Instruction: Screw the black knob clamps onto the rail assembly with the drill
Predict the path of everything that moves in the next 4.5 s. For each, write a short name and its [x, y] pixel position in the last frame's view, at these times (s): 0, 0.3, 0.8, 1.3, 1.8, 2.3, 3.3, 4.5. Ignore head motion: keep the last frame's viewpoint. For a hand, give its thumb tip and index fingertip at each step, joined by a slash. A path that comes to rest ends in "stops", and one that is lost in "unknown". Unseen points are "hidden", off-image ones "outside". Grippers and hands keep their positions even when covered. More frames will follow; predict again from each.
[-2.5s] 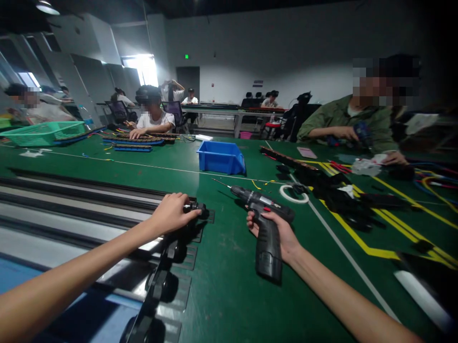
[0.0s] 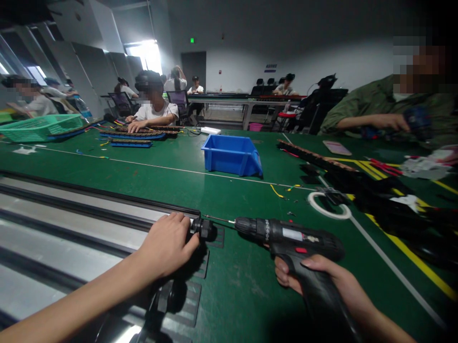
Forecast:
black cordless drill: [299, 253] [299, 254] [299, 255] [296, 253] [295, 252] [294, 252] [293, 252] [290, 251]
right hand: [302, 258]/[286, 256] [301, 258]/[278, 253] [302, 257]/[280, 251] [299, 256]/[279, 251] [294, 255]/[283, 261] [293, 255]/[282, 261] [291, 255]/[280, 259] [288, 256]/[277, 261]

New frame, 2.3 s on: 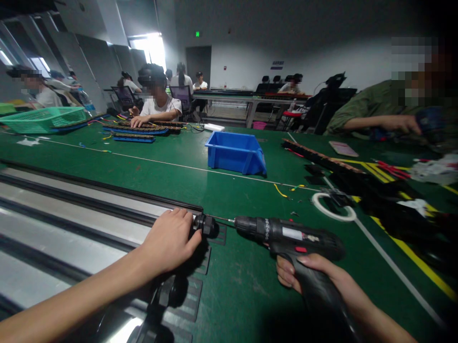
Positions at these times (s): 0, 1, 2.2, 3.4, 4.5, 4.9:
black cordless drill: [299, 252] [298, 253] [295, 251] [322, 250] [343, 262] [335, 285]
left hand: [201, 229]/[190, 230] [201, 229]/[190, 230] [201, 229]/[191, 229] [249, 237]/[243, 233] [272, 205]/[269, 206] [180, 214]/[178, 211]
right hand: [298, 255]/[286, 260] [296, 255]/[284, 259] [292, 256]/[280, 260] [329, 237]/[315, 227] [351, 253]/[335, 238] [349, 277]/[320, 251]

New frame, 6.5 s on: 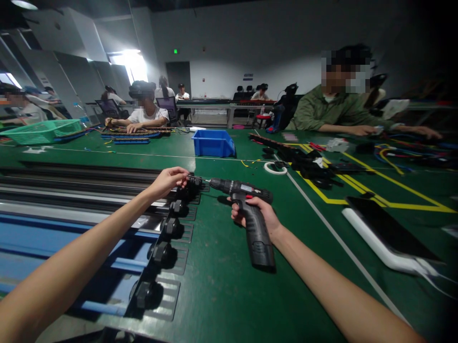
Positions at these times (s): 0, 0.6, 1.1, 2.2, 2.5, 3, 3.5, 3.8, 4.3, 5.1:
left hand: [190, 176]/[189, 175] [186, 175]/[191, 170] [187, 184]/[192, 179] stops

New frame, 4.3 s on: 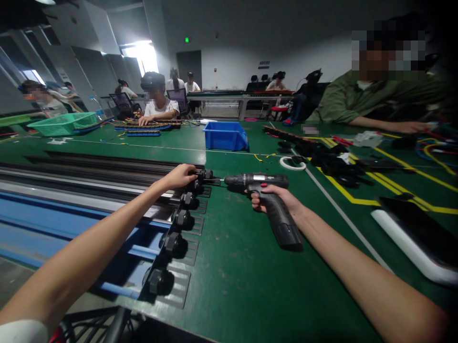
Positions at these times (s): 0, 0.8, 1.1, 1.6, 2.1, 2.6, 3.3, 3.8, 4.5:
black cordless drill: [266, 194] [265, 194] [264, 194] [263, 193] [263, 194] [271, 194] [274, 189] stops
left hand: [197, 177]/[199, 175] [197, 177]/[200, 175] [197, 177]/[201, 174] [197, 177]/[201, 176] [198, 177]/[202, 176] [198, 172]/[202, 172] [198, 168]/[207, 172] [198, 167]/[207, 172] [180, 164]/[182, 157]
right hand: [260, 190]/[252, 189] [259, 189]/[254, 191] [258, 190]/[251, 188] [257, 189]/[251, 190] [257, 190]/[250, 190] [264, 191]/[254, 189] [268, 184]/[256, 184] stops

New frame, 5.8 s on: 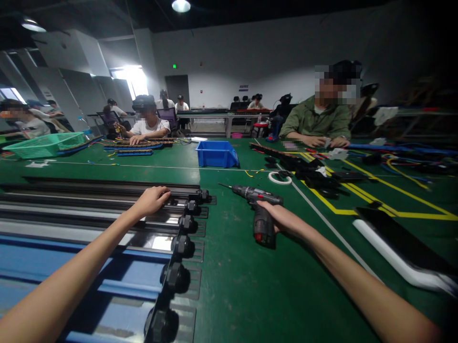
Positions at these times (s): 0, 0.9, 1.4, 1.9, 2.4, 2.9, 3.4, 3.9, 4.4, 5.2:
black cordless drill: [261, 206] [250, 209] stops
left hand: [171, 193]/[171, 195] [170, 193]/[169, 195] [171, 193]/[169, 195] [171, 192]/[168, 194] [172, 192]/[165, 195] [173, 190]/[169, 191] [179, 205]/[173, 213] [180, 204]/[179, 211] stops
right hand: [257, 203]/[258, 213] [219, 221]/[227, 227] [204, 210]/[204, 193] [204, 214]/[201, 193] [200, 214]/[195, 194] [205, 211]/[200, 196] [197, 215]/[196, 207] [191, 213]/[193, 200] stops

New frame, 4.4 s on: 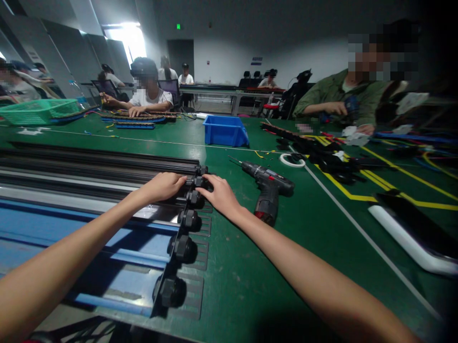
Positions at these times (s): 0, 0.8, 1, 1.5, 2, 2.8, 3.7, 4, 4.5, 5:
right hand: [198, 189]/[200, 176] [197, 189]/[200, 176] [198, 189]/[201, 176] [198, 189]/[199, 174] [198, 191]/[198, 175] [199, 188]/[197, 183] [198, 188]/[197, 185] [197, 181]/[202, 182] outside/[141, 309] [140, 332]/[152, 307]

